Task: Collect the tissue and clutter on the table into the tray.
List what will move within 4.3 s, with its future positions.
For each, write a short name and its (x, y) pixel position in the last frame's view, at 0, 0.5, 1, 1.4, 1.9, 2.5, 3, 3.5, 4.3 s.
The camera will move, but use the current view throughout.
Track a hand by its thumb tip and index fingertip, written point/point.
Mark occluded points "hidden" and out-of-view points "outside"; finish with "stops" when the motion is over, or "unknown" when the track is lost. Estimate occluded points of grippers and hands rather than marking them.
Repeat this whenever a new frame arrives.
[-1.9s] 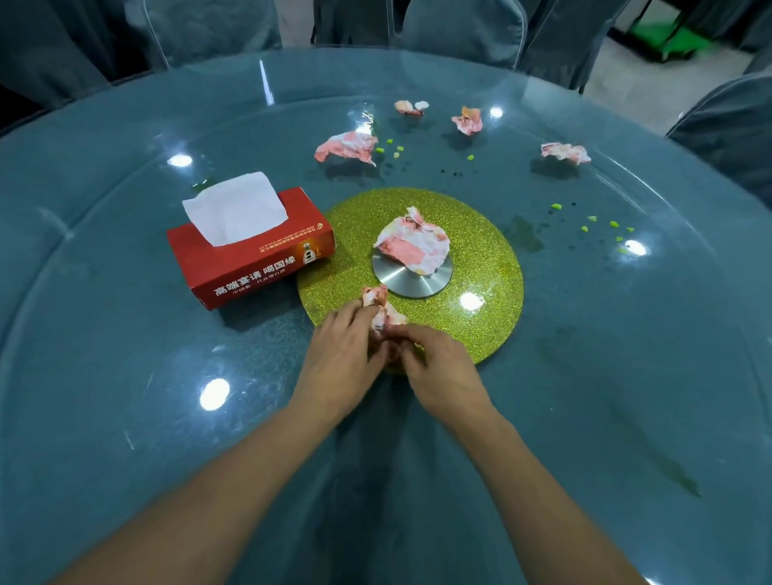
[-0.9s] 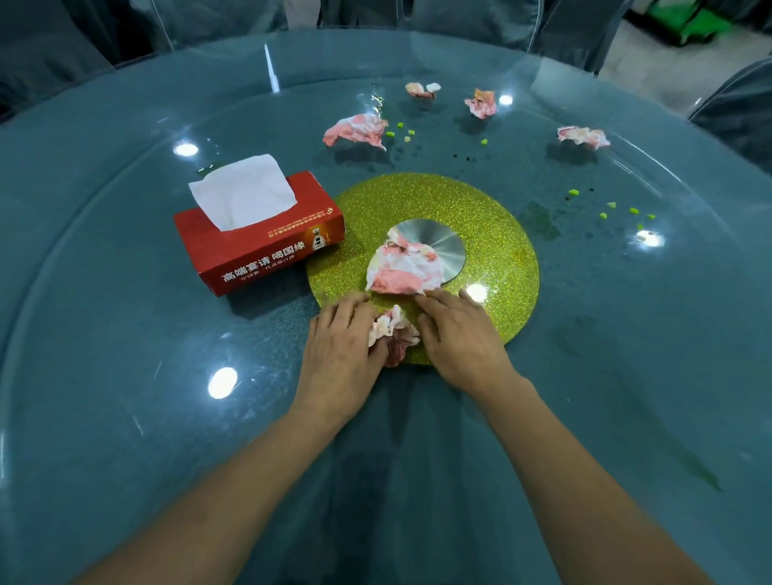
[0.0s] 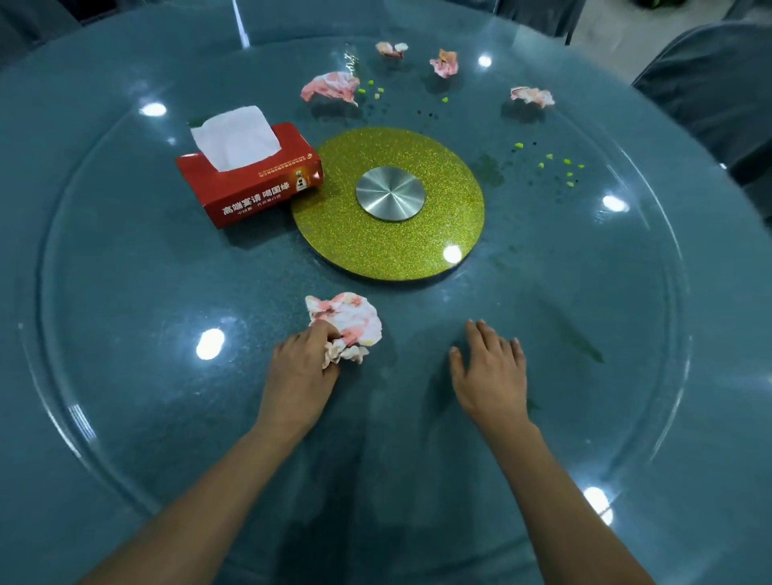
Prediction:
crumpled stained tissue wad: (343, 351) (347, 354) (345, 360) (341, 362) (349, 378) (362, 421) (367, 433) (366, 445) (399, 473)
large white and pink tissue: (349, 317) (353, 323) (354, 328) (352, 331) (362, 352) (381, 396) (387, 409) (389, 425) (429, 458)
left hand: (330, 367)/(334, 342) (338, 366)/(341, 343) (338, 371)/(339, 348) (333, 373)/(335, 348) (339, 389)/(341, 364) (352, 434)/(357, 408) (363, 444)/(364, 418) (361, 453)/(362, 432) (392, 484)/(397, 458)
right hand: (456, 348)/(474, 322) (454, 350)/(467, 324) (428, 361)/(439, 336) (401, 362)/(406, 334) (502, 386)/(523, 359) (463, 445)/(484, 420) (411, 484)/(416, 444) (497, 478)/(508, 439) (505, 501)/(510, 470)

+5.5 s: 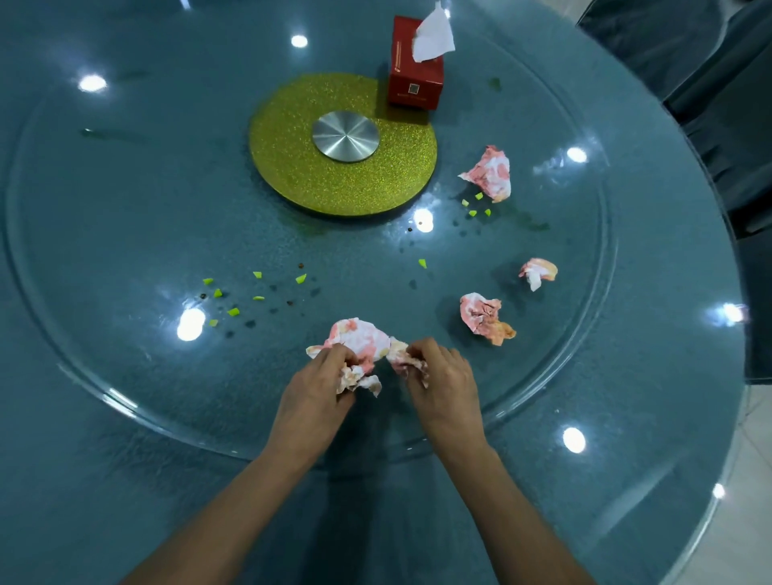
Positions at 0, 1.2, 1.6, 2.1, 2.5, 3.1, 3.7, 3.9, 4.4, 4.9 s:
crumpled stained tissue wad: (356, 380) (337, 388) (335, 386) (308, 369) (320, 359) (331, 350) (327, 353) (338, 360) (420, 422) (535, 559)
large white and pink tissue: (356, 340) (339, 344) (318, 337) (300, 347) (318, 346) (331, 335) (331, 336) (342, 341) (428, 401) (547, 535)
long pink-stained tissue: (407, 359) (356, 388) (339, 379) (321, 384) (336, 374) (351, 362) (347, 370) (359, 383) (442, 469) outside
pink and orange crumpled tissue: (485, 317) (389, 353) (349, 365) (336, 396) (342, 392) (357, 379) (351, 388) (363, 402) (443, 495) outside
small crumpled tissue: (538, 273) (538, 273) (538, 273) (417, 350) (397, 352) (441, 252) (447, 280) (454, 307) (533, 444) outside
large pink-stained tissue: (490, 174) (490, 174) (490, 174) (490, 174) (490, 174) (427, 242) (441, 273) (451, 301) (541, 453) outside
left hand: (351, 394)/(354, 368) (333, 396)/(347, 371) (348, 395)/(338, 352) (313, 405)/(324, 380) (322, 395)/(335, 372) (336, 379)/(349, 357) (330, 386)/(345, 363) (345, 398)/(359, 376) (427, 484)/(455, 467) outside
right hand: (410, 370)/(410, 358) (401, 365)/(400, 353) (362, 383)/(350, 370) (412, 357)/(425, 335) (403, 355)/(401, 351) (439, 258)/(436, 252) (457, 286)/(449, 280) (464, 316)/(457, 309) (543, 466)/(536, 456) outside

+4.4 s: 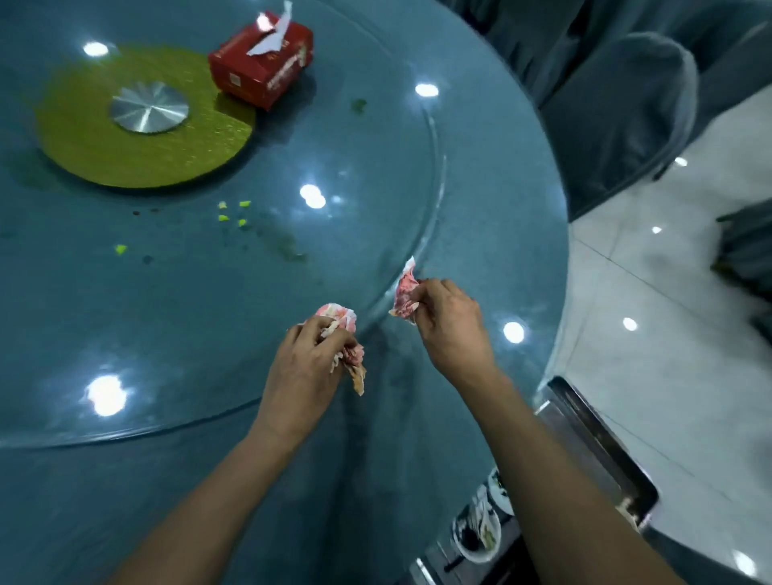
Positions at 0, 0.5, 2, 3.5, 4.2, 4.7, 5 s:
crumpled stained tissue wad: (330, 335) (460, 398) (556, 443) (563, 456) (563, 456) hidden hidden
large white and pink tissue: (335, 318) (466, 379) (546, 424) (552, 429) (552, 429) (552, 429) hidden
long pink-stained tissue: (350, 353) (473, 423) (562, 453) (564, 472) (564, 472) hidden hidden
pink and orange crumpled tissue: (356, 372) (481, 448) (574, 462) (583, 462) (583, 462) hidden hidden
small crumpled tissue: (413, 300) (651, 460) hidden hidden hidden hidden hidden
large pink-stained tissue: (405, 293) (622, 438) (609, 478) (600, 489) (600, 489) hidden hidden
left hand: (341, 370)/(355, 344) (476, 439)/(500, 427) (578, 461)/(598, 441) (531, 441)/(540, 415) (319, 399)/(325, 370) (245, 377)/(248, 349) (218, 332)/(224, 318)
right hand: (425, 314)/(417, 308) (571, 430)/(563, 419) (605, 470)/(603, 460) (575, 437)/(569, 413) (381, 388)/(376, 364) (314, 355)/(310, 334) (295, 318)/(289, 304)

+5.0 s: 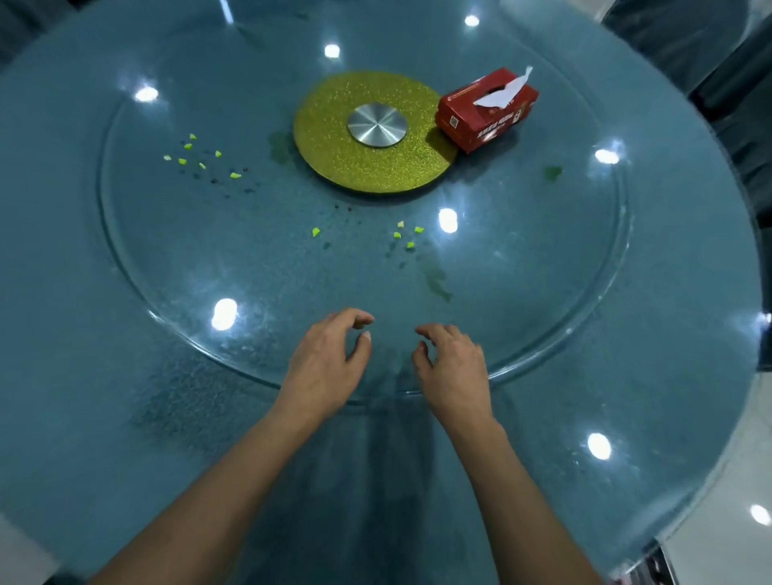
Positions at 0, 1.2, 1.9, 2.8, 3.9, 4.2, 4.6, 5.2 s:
green vegetable scrap: (410, 245) (410, 249) (370, 272) (371, 266) (365, 261) (373, 256) (365, 256) (336, 253)
green vegetable scrap: (419, 229) (419, 229) (419, 229) (372, 266) (367, 261) (374, 257) (366, 257) (337, 253)
green vegetable scrap: (397, 235) (397, 235) (397, 235) (395, 232) (392, 239) (375, 247) (370, 245) (338, 243)
pale green vegetable scrap: (401, 224) (401, 224) (401, 224) (401, 224) (401, 224) (401, 224) (403, 224) (336, 238)
left hand: (362, 332)/(370, 322) (342, 249)/(378, 258) (351, 245)/(385, 253) (354, 248)/(384, 250) (345, 239)/(376, 245) (351, 235)/(379, 237) (342, 235)/(374, 239) (313, 235)/(339, 232)
right hand: (420, 344)/(419, 329) (410, 246)/(411, 241) (413, 226)/(414, 222) (391, 227)/(390, 226) (392, 233)/(395, 232) (376, 230)/(377, 233) (401, 220)/(401, 213) (335, 226)/(336, 224)

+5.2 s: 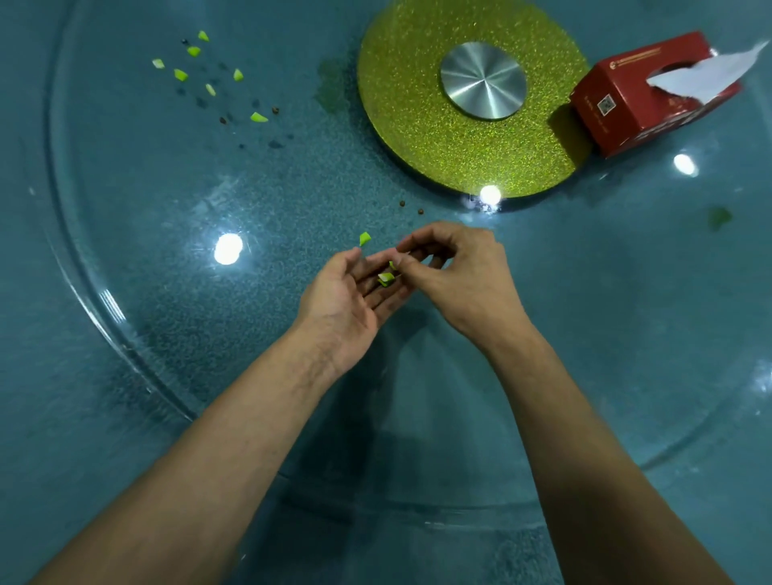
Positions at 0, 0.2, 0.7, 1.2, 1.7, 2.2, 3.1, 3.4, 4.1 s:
green vegetable scrap: (386, 281) (354, 277) (300, 269) (335, 257) (334, 254) (335, 246) (327, 253) (305, 260) (274, 264)
green vegetable scrap: (386, 277) (354, 270) (300, 263) (336, 251) (334, 248) (334, 240) (327, 247) (306, 254) (275, 259)
green vegetable scrap: (392, 265) (365, 259) (311, 252) (347, 240) (344, 238) (346, 230) (337, 237) (314, 243) (285, 247)
pale green vegetable scrap: (393, 263) (369, 266) (315, 258) (352, 246) (349, 244) (350, 237) (342, 244) (321, 250) (290, 254)
green vegetable scrap: (364, 239) (364, 239) (357, 246) (333, 266) (331, 263) (332, 256) (324, 263) (303, 271) (271, 275)
dark peppercorn: (402, 203) (402, 203) (402, 203) (402, 203) (402, 203) (367, 197) hidden hidden hidden
left hand: (360, 253)/(402, 258) (331, 252)/(375, 252) (276, 245)/(321, 243) (318, 235)/(360, 232) (316, 233)/(357, 229) (319, 225)/(357, 222) (310, 230)/(348, 227) (288, 241)/(328, 235) (254, 241)/(297, 236)
right hand: (400, 252)/(402, 250) (395, 230)/(391, 226) (358, 248)/(358, 241) (409, 213)/(409, 212) (422, 204)/(417, 202) (376, 199)/(374, 194) (375, 224)/(368, 221) (381, 266)/(384, 243) (414, 285)/(417, 260)

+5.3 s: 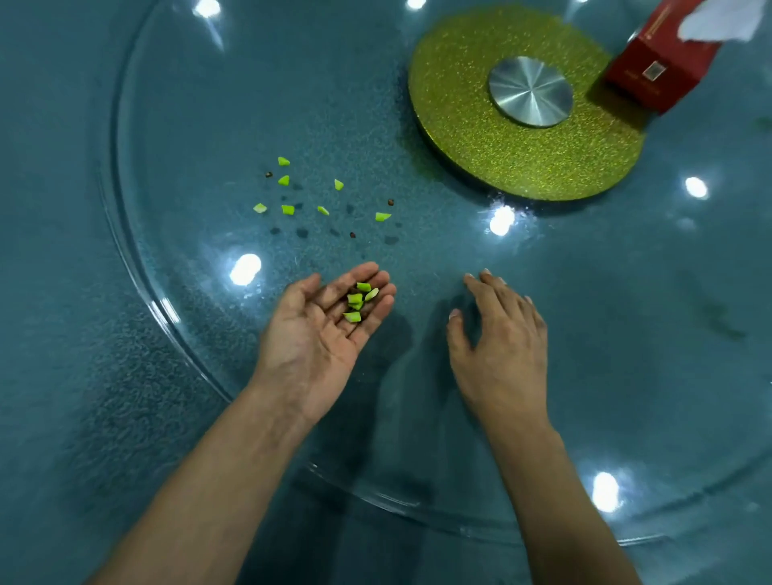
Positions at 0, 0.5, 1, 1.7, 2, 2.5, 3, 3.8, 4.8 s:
glass turntable with gold center: (531, 92) (544, 104) (540, 107) stops
green vegetable scrap: (356, 305) (370, 348) (381, 351) (396, 359) (405, 356) (418, 351) (430, 350) (433, 352) (388, 372)
green vegetable scrap: (355, 298) (369, 342) (381, 344) (394, 352) (404, 349) (417, 344) (429, 343) (433, 345) (386, 366)
green vegetable scrap: (363, 287) (377, 329) (390, 332) (405, 340) (412, 339) (428, 333) (441, 331) (444, 334) (397, 353)
pale green vegetable scrap: (372, 294) (385, 337) (397, 339) (411, 352) (419, 348) (434, 340) (446, 340) (449, 342) (403, 362)
green vegetable scrap: (352, 317) (367, 361) (378, 363) (390, 371) (402, 368) (414, 363) (426, 361) (429, 363) (385, 385)
green vegetable scrap: (382, 216) (382, 216) (382, 216) (382, 216) (382, 216) (480, 282) (460, 312) (430, 359) (383, 381)
thin green vegetable scrap: (323, 210) (323, 210) (323, 210) (323, 210) (323, 210) (323, 210) (323, 210) (323, 210) (415, 314)
dark peppercorn: (352, 234) (352, 234) (352, 234) (444, 306) (421, 343) hidden hidden hidden hidden
dark peppercorn: (391, 201) (391, 201) (391, 201) (391, 201) (391, 201) (391, 201) (391, 201) (475, 267) hidden
left hand: (330, 277)/(384, 278) (342, 319)/(395, 315) (355, 323)/(407, 320) (366, 329)/(419, 332) (377, 330)/(426, 328) (394, 324)/(443, 325) (405, 320)/(458, 324) (410, 324)/(460, 328) (363, 347)/(412, 343)
right hand: (461, 316)/(473, 281) (499, 334)/(513, 296) (509, 333)/(512, 306) (449, 299)/(447, 296) (426, 339)/(422, 329) (484, 283)/(479, 269) (461, 315)/(464, 311) (474, 271)/(476, 270) (419, 321)/(418, 321)

